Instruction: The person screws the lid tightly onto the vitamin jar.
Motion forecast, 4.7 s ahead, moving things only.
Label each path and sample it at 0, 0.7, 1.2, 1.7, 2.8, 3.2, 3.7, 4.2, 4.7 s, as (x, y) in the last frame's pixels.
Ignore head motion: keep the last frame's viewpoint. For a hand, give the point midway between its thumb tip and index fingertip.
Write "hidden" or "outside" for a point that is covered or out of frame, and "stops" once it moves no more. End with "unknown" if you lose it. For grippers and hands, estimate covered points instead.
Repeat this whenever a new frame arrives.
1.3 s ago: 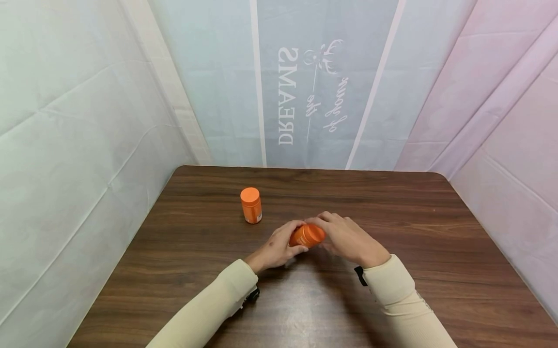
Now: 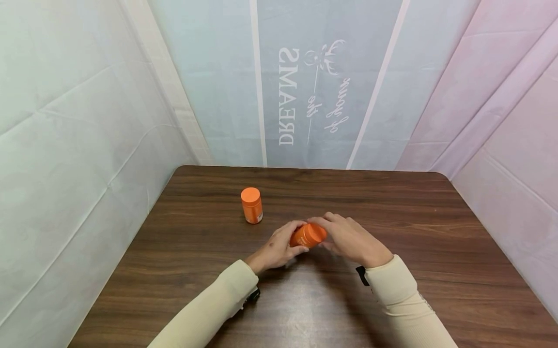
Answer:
orange vitamin jar: (304, 236) (305, 236) (304, 237) (307, 239) (306, 234) (311, 234) (319, 234) (325, 229) (328, 223)
orange jar lid: (317, 233) (318, 233) (317, 232) (318, 235) (315, 229) (317, 226) (321, 223) (327, 217) (331, 211)
left hand: (312, 239) (313, 238) (313, 240) (315, 242) (313, 236) (314, 235) (321, 232) (328, 227) (331, 221)
right hand: (320, 236) (318, 236) (316, 238) (318, 240) (319, 234) (321, 232) (328, 227) (335, 221) (339, 214)

